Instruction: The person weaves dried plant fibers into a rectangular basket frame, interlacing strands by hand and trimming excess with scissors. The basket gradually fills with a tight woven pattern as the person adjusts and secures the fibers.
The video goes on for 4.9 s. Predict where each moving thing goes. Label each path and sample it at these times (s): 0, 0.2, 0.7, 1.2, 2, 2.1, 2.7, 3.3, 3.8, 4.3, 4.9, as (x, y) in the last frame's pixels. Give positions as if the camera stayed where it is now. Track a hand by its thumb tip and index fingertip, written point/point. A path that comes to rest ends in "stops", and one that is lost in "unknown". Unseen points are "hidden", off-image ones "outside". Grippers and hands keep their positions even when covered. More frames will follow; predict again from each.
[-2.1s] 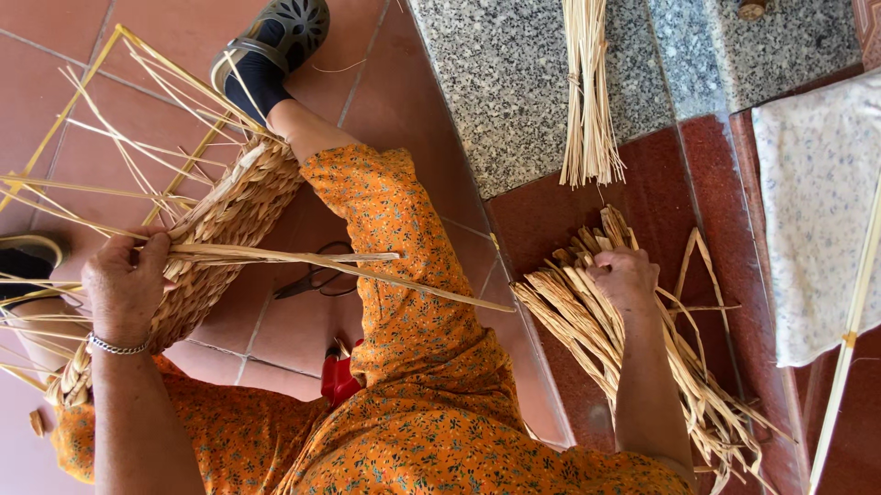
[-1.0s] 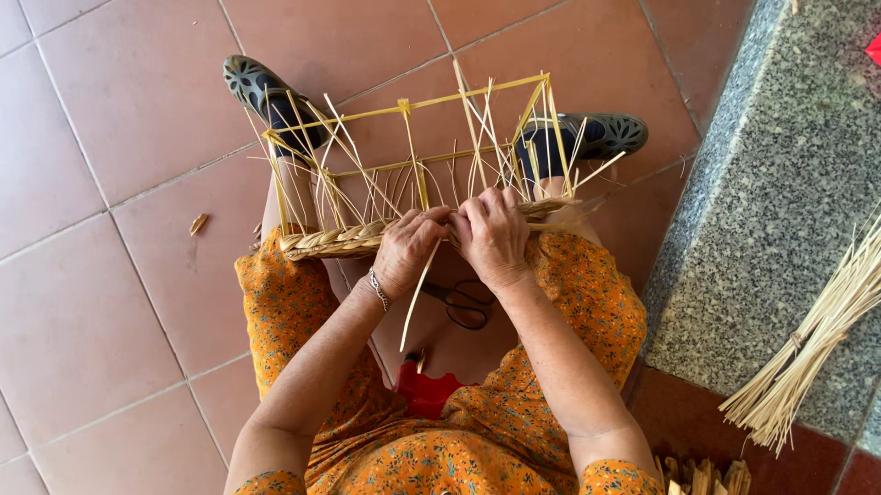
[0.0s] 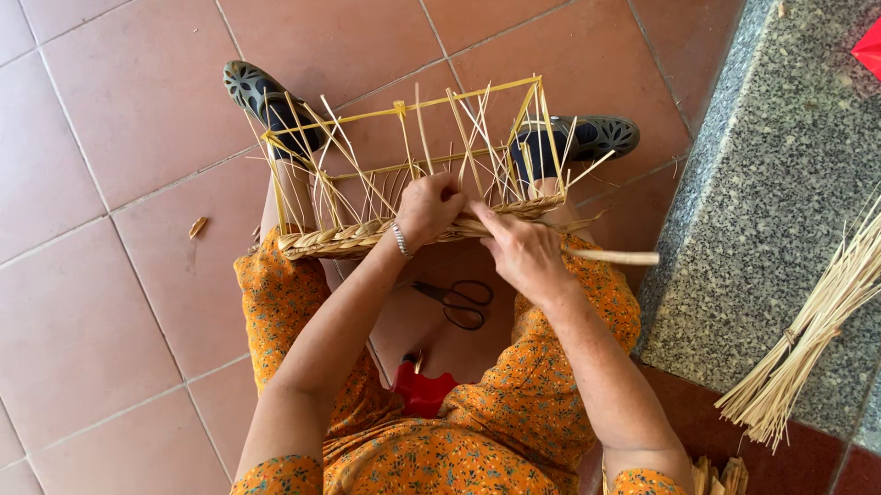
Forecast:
left hand: (465, 194)/(459, 191) (457, 212)/(456, 207) (462, 241)/(470, 205) (456, 207)/(455, 201) (465, 197)/(458, 193) (463, 202)/(459, 200) (463, 205)/(470, 184) (487, 245)/(487, 215) (479, 222)/(475, 214) (482, 240)/(477, 236) (483, 192)/(471, 192)
right hand: (487, 237)/(481, 203) (494, 224)/(487, 184) (473, 229)/(478, 220) (497, 210)/(506, 201) (493, 223)/(503, 228) (510, 231)/(526, 241) (503, 257)/(513, 229) (527, 204)/(532, 191) (502, 220)/(518, 207) (489, 214)/(504, 211) (506, 214)/(520, 214)

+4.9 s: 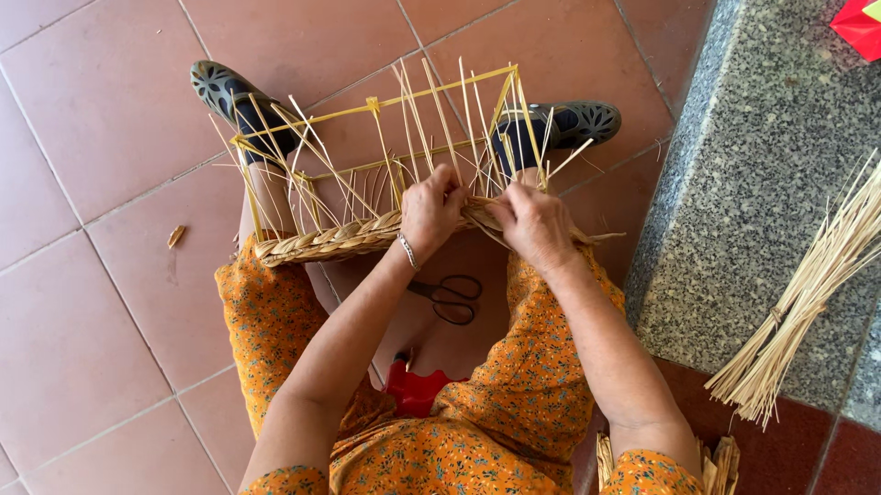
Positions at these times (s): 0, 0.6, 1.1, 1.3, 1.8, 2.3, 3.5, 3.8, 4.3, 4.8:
left hand: (465, 186)/(453, 187) (462, 187)/(456, 181) (458, 222)/(472, 201) (476, 230)/(488, 206) (478, 199)/(482, 183) (475, 208)/(470, 203) (480, 187)/(477, 185) (490, 192)/(489, 186) (500, 225)/(508, 197) (499, 218)/(496, 195)
right hand: (488, 207)/(502, 207) (488, 245)/(504, 229) (511, 242)/(521, 238) (498, 221)/(505, 213) (528, 195)/(534, 195) (486, 190)/(503, 184) (554, 242)/(571, 234) (508, 243)/(522, 228) (513, 200)/(524, 182) (515, 199)/(531, 191)

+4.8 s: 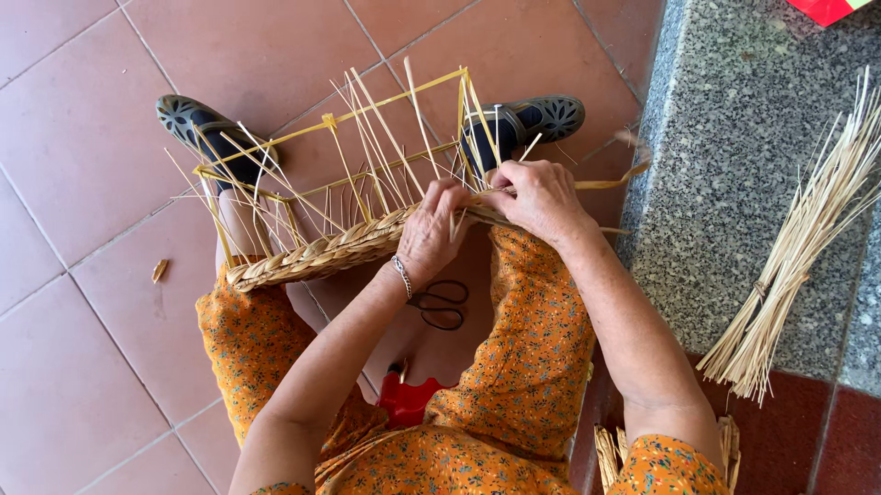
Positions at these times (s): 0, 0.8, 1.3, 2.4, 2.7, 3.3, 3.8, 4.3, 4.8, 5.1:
partly woven rectangular basket frame: (358, 188) (353, 194) (356, 219) (360, 196) stops
dried fiber strand: hidden hidden outside (589, 261) (576, 225) (579, 239) (605, 238) (620, 208) (603, 177) (591, 206)
left hand: (470, 217)/(463, 195) (462, 184)/(461, 181) (423, 193)/(426, 183) (457, 206)/(455, 208) (460, 223)/(462, 220) (456, 185)/(439, 140) (468, 188)/(474, 181) (494, 215)/(484, 198) (479, 206)/(480, 202) (476, 180)/(467, 180)
right hand: (483, 197)/(498, 187) (529, 216)/(532, 211) (667, 460)/(670, 459) (498, 213)/(503, 209) (472, 200)/(482, 198) (490, 216)/(506, 208) (519, 220)/(522, 207) (523, 198)/(526, 194) (490, 184)/(506, 178) (499, 194)/(511, 189)

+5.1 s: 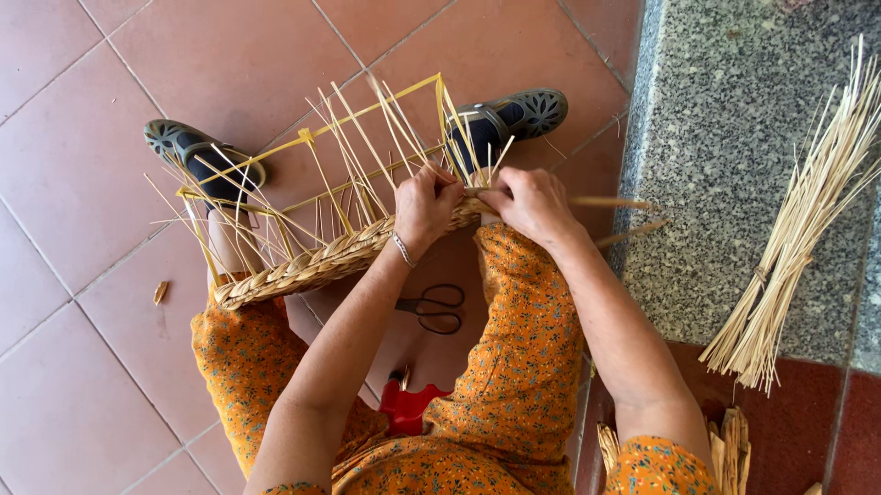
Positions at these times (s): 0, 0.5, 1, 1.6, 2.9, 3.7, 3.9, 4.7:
left hand: (460, 182)/(451, 182) (465, 185)/(444, 162) (467, 186)/(473, 175) (470, 172)/(455, 175) (478, 163)/(468, 174) (452, 220)/(458, 186) (460, 212)/(471, 181) (251, 281)/(222, 273)
right hand: (485, 194)/(496, 189) (502, 210)/(524, 199) (527, 209)/(530, 198) (514, 158)/(510, 158) (475, 161)/(466, 153) (505, 143)/(497, 154) (528, 145)/(521, 152) (612, 137)/(600, 141)

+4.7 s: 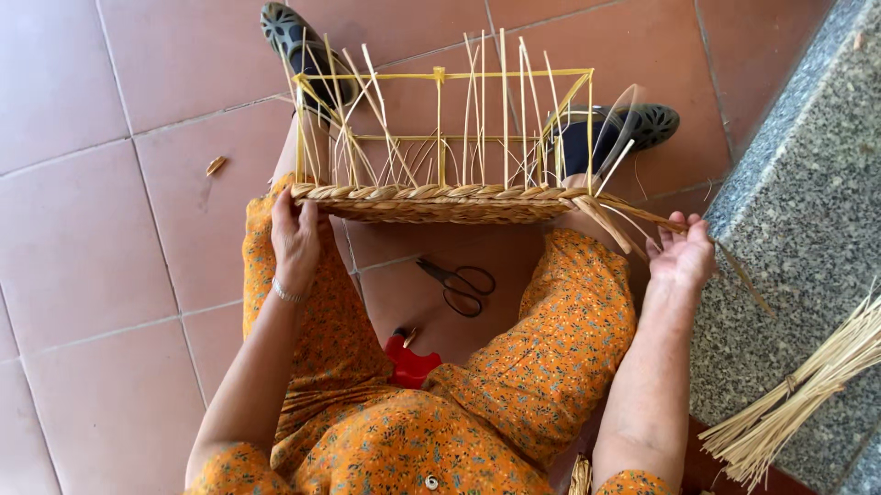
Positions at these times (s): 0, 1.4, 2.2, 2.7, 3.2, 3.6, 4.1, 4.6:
partly woven rectangular basket frame: (440, 148) (428, 95) (503, 182) (537, 188) (542, 190) (539, 194) (533, 195) (531, 194)
short fiber offcut: hidden (665, 129) (256, 148) stops
left hand: (313, 199)/(290, 180) (445, 79)/(446, 66) (378, 253)/(373, 227) (405, 228)/(405, 214) (406, 241)/(408, 229) (399, 236)/(411, 227) (414, 255)/(430, 223) (431, 243)/(436, 216)
right hand: (705, 210)/(691, 209) (618, 177)/(641, 151) (615, 256)/(637, 228) (491, 267)/(503, 262) (513, 238)/(517, 237) (551, 234)/(590, 208) (530, 217)/(546, 189) (514, 201)/(525, 203)

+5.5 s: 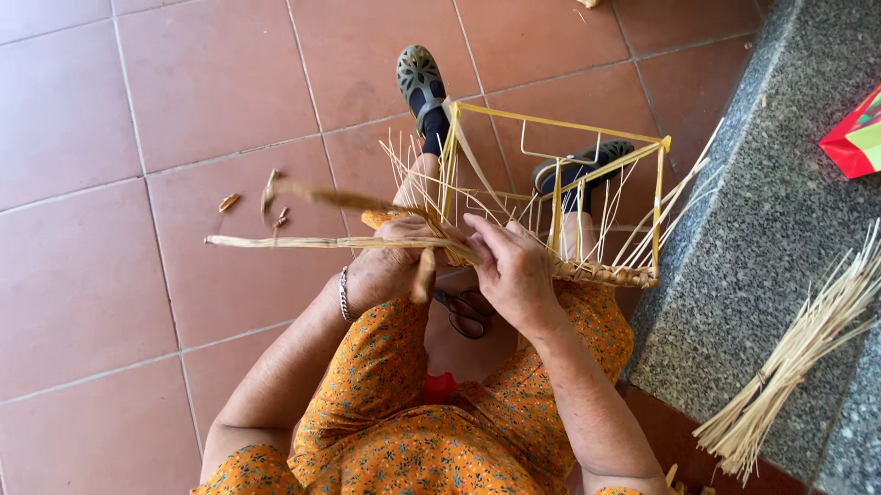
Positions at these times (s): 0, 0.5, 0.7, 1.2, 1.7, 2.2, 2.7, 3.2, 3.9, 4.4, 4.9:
partly woven rectangular basket frame: (544, 206) (543, 186) (526, 167) (508, 161) (550, 189) (543, 203) (539, 218) (484, 247) (494, 254) (491, 251) (524, 220)
dried fiber strand: hidden hidden hidden hidden hidden hidden hidden hidden outside outside (611, 476)
left hand: (443, 262)/(458, 244) (454, 232)/(450, 211) (436, 189)/(448, 205) (459, 196)/(454, 178) (471, 232)/(482, 210) (473, 236)/(465, 228) (466, 242)/(464, 241) (398, 247)/(397, 241) (404, 263)/(403, 254) (399, 260)/(397, 255) (440, 263)/(440, 252)
right hand: (468, 245)/(469, 218) (460, 246)/(464, 207) (461, 238)/(471, 204) (488, 216)/(485, 199) (505, 225)/(502, 196) (475, 248)/(488, 248) (470, 308)/(465, 299) (627, 459)/(630, 461) outside (623, 489)/(623, 485) (598, 359)/(591, 329)

